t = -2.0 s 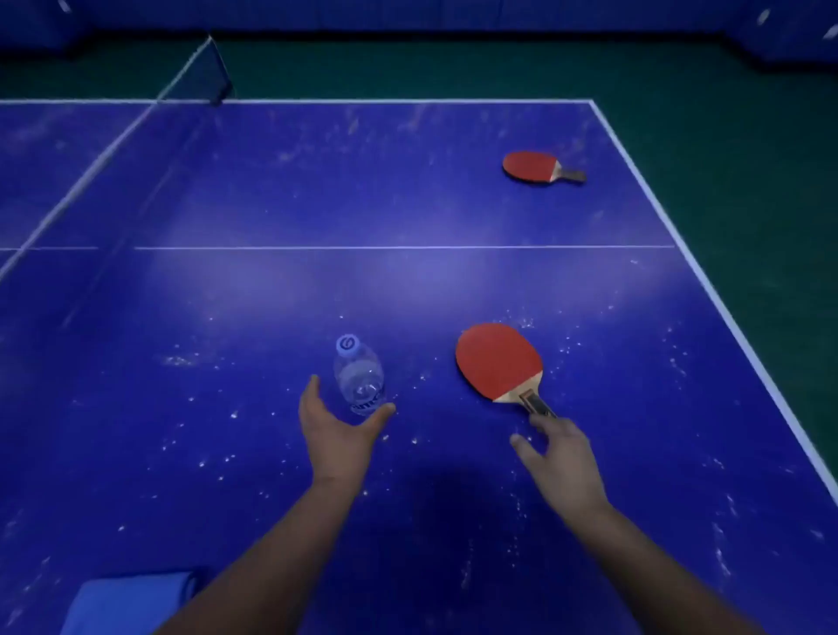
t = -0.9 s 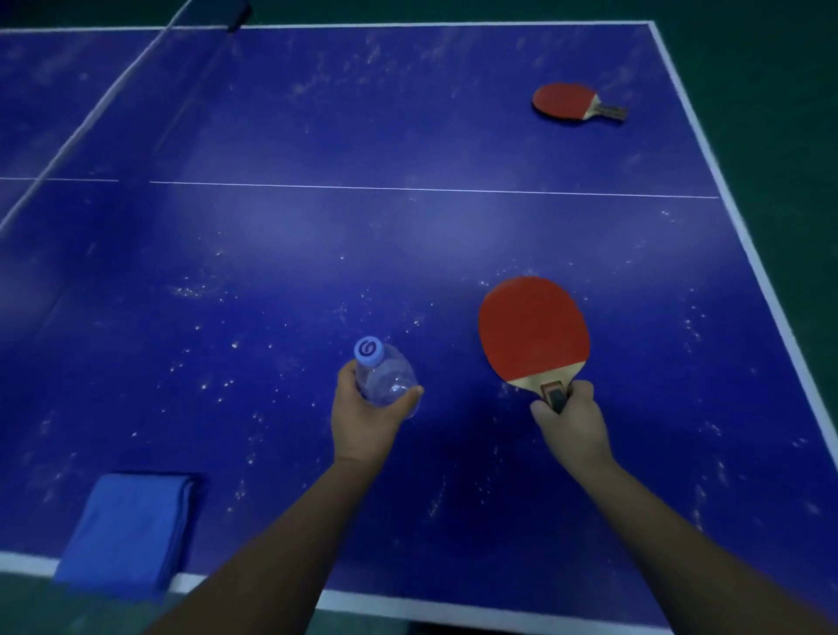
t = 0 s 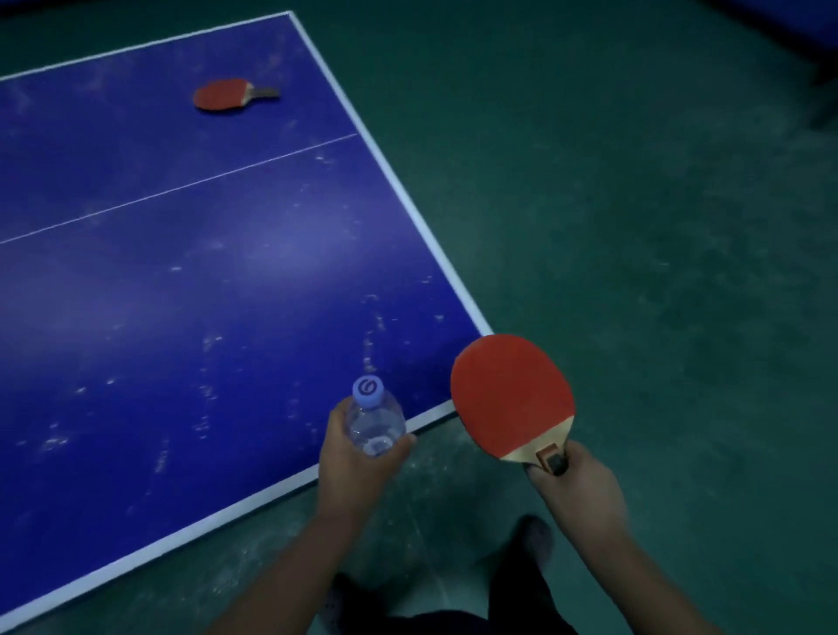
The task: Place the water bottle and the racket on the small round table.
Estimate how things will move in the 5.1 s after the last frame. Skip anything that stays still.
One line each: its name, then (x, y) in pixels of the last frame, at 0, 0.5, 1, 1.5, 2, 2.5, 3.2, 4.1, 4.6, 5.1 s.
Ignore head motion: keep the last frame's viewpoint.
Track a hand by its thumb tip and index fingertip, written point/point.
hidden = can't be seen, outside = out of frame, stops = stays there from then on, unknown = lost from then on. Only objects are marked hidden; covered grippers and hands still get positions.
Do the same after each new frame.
clear water bottle with blue cap: (375, 419) (532, 303) (492, 170) (412, 93) (328, 54) (233, 55) (227, 66) (272, 29) outside outside
red table tennis racket: (516, 405) (649, 281) (574, 150) (456, 77) (335, 44) (231, 63) (225, 83) (303, 42) outside outside
red table tennis racket: (230, 94) (230, 94) (230, 94) (230, 94) (230, 94) (230, 94) (230, 94) (301, 52) outside (700, 1)
left hand: (412, 443)/(371, 403) (560, 322)/(514, 298) (516, 187)/(482, 174) (431, 106)/(399, 104) (344, 64)/(316, 70) (254, 62)/(227, 73) (249, 73)/(225, 84) (296, 46)/(268, 43) outside outside
right hand: (532, 465)/(554, 474) (664, 338)/(688, 338) (606, 189)/(616, 184) (487, 103)/(496, 95) (364, 65)/(373, 59) (260, 80)/(270, 78) (260, 103)/(264, 93) (335, 63)/(335, 59) (526, 26)/(534, 23) (697, 34)/(709, 36)

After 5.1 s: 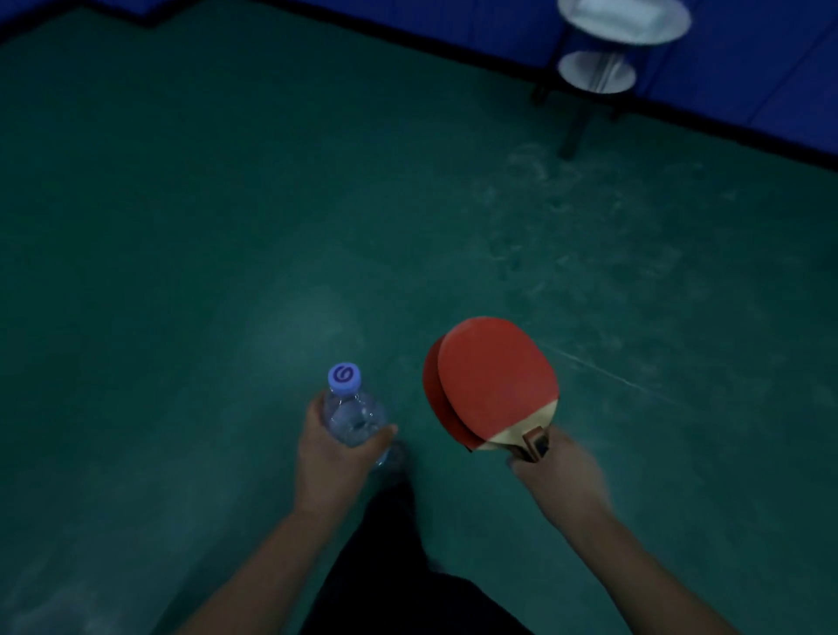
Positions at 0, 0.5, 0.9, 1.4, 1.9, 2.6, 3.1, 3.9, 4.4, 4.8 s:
clear water bottle with blue cap: (355, 412) (486, 185) (554, 100) (588, 13) outside outside outside outside outside hidden
red table tennis racket: (501, 386) (595, 209) (643, 122) (667, 25) outside outside outside outside outside hidden
red table tennis racket: (483, 395) (579, 211) (630, 124) (657, 26) outside outside outside outside outside hidden
left hand: (395, 434)/(353, 398) (507, 204)/(488, 174) (572, 112)/(557, 96) (607, 20)/(589, 8) outside outside outside outside outside (781, 21)/(767, 34)
right hand: (514, 457)/(534, 453) (591, 255)/(607, 254) (637, 156)/(651, 157) (668, 49)/(679, 50) outside outside outside outside outside (752, 15)/(729, 25)

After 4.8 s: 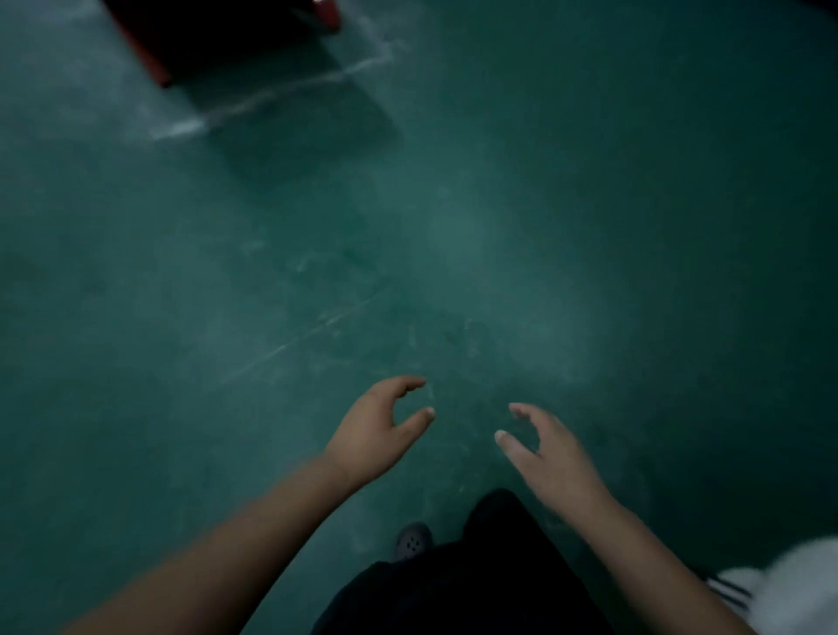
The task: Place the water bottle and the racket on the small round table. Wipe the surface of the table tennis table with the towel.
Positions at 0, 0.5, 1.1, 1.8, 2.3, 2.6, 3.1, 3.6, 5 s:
left hand: (431, 411)/(424, 381) (244, 303)/(228, 287) (10, 186)/outside outside outside outside outside outside outside
right hand: (497, 434)/(507, 406) (302, 272)/(304, 255) (102, 138)/(108, 133) outside outside outside outside outside outside

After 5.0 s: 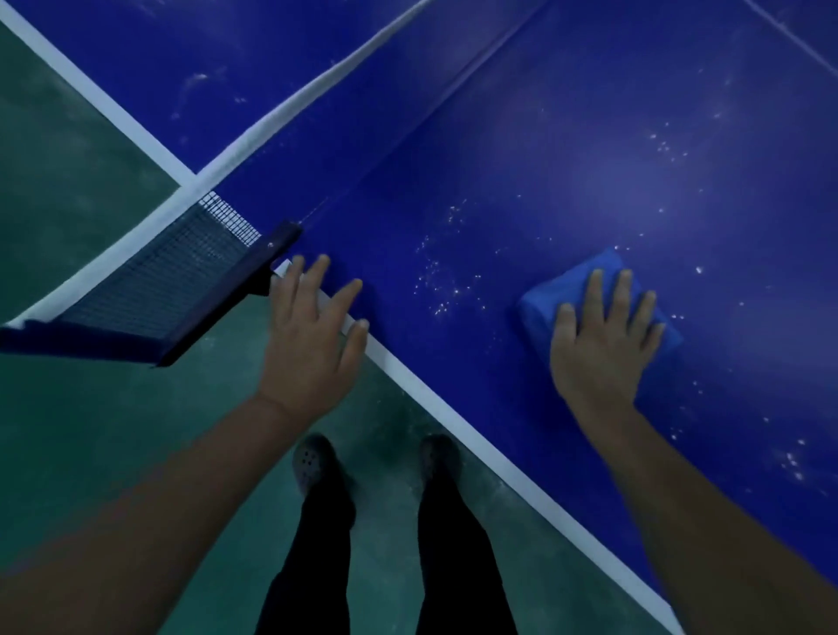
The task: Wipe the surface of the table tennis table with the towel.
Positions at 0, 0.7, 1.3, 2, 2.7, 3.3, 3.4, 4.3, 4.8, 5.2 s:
folded blue towel: (600, 318) (542, 256) (505, 179) (408, 286) (368, 315) (553, 307) (643, 305) (716, 270) (730, 364) (745, 373)
left hand: (359, 316)/(349, 283) (306, 314)/(295, 270) (284, 333)/(267, 290) (270, 337)/(253, 295) (259, 335)/(245, 295) (417, 278)/(415, 238) (443, 295)/(443, 250) (438, 304)/(442, 258) (438, 311)/(452, 271) (441, 313)/(455, 275)
right hand: (570, 309)/(598, 277) (503, 248)/(523, 211) (462, 167)/(487, 130) (362, 299)/(354, 252) (312, 346)/(297, 306) (517, 301)/(528, 261) (616, 280)/(645, 253) (698, 236)/(724, 213) (703, 335)/(726, 309) (724, 341)/(751, 316)

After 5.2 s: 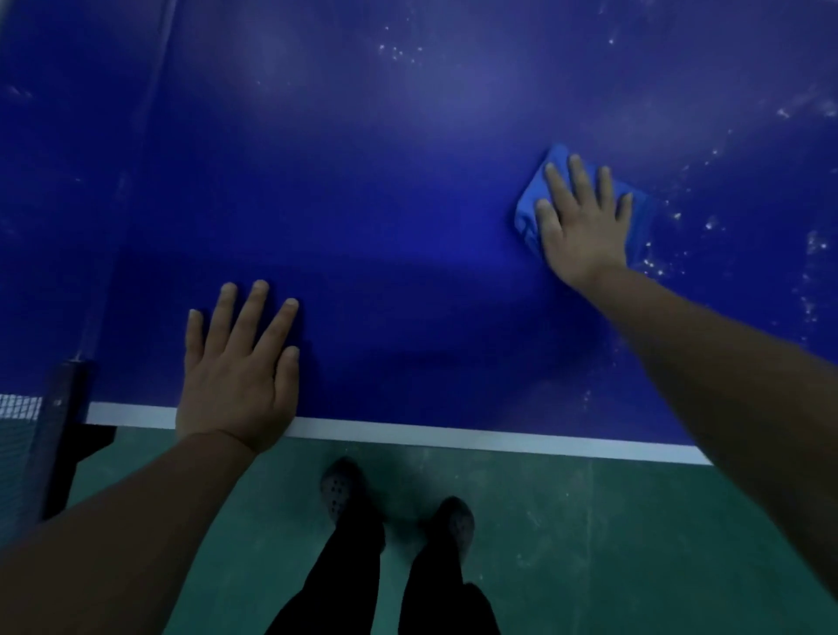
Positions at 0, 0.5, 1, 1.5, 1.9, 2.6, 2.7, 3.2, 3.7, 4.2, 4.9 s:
folded blue towel: (581, 215) (597, 276) (622, 248) (605, 365) (587, 399) (634, 316) (512, 290) (407, 227) (259, 192) (247, 127) (467, 74)
left hand: (288, 346)/(281, 298) (289, 346)/(280, 299) (290, 347)/(281, 299) (288, 346)/(279, 298) (289, 344)/(277, 297) (287, 345)/(281, 298) (287, 346)/(281, 299) (287, 347)/(283, 303) (282, 340)/(277, 297) (247, 323)/(225, 289) (244, 323)/(222, 290)
right hand: (547, 202)/(556, 165) (561, 255)/(579, 221) (590, 226)/(609, 196) (570, 349)/(583, 315) (550, 386)/(560, 347) (613, 278)/(645, 258) (479, 272)/(496, 236) (363, 223)/(368, 179) (216, 225)/(189, 192) (210, 152)/(180, 121) (431, 75)/(427, 40)

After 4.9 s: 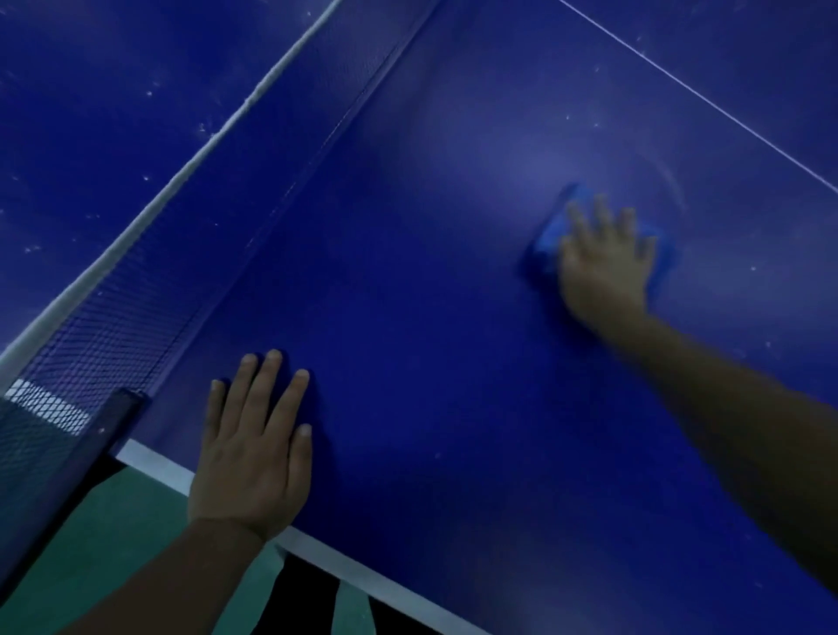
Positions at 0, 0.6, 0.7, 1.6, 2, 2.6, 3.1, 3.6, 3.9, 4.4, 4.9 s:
folded blue towel: (602, 254) (583, 327) (546, 346) (594, 433) (497, 364) (565, 168) (488, 130) (502, 17) (478, 40) (559, 47) (627, 93)
left hand: (299, 420)/(292, 371) (302, 425)/(297, 370) (280, 428)/(281, 372) (251, 434)/(262, 378) (252, 431)/(254, 378) (414, 163)/(402, 131) (412, 170)/(401, 140) (412, 175)/(402, 135) (414, 178)/(405, 148) (413, 177)/(404, 151) (418, 169)/(405, 143)
right hand: (567, 243)/(576, 206) (550, 308)/(564, 269) (512, 326)/(532, 286) (561, 405)/(586, 369) (452, 360)/(463, 315) (529, 151)/(537, 119) (450, 139)/(436, 108) (464, 7)/outside (441, 40)/(434, 16) (531, 24)/outside (601, 71)/(613, 45)

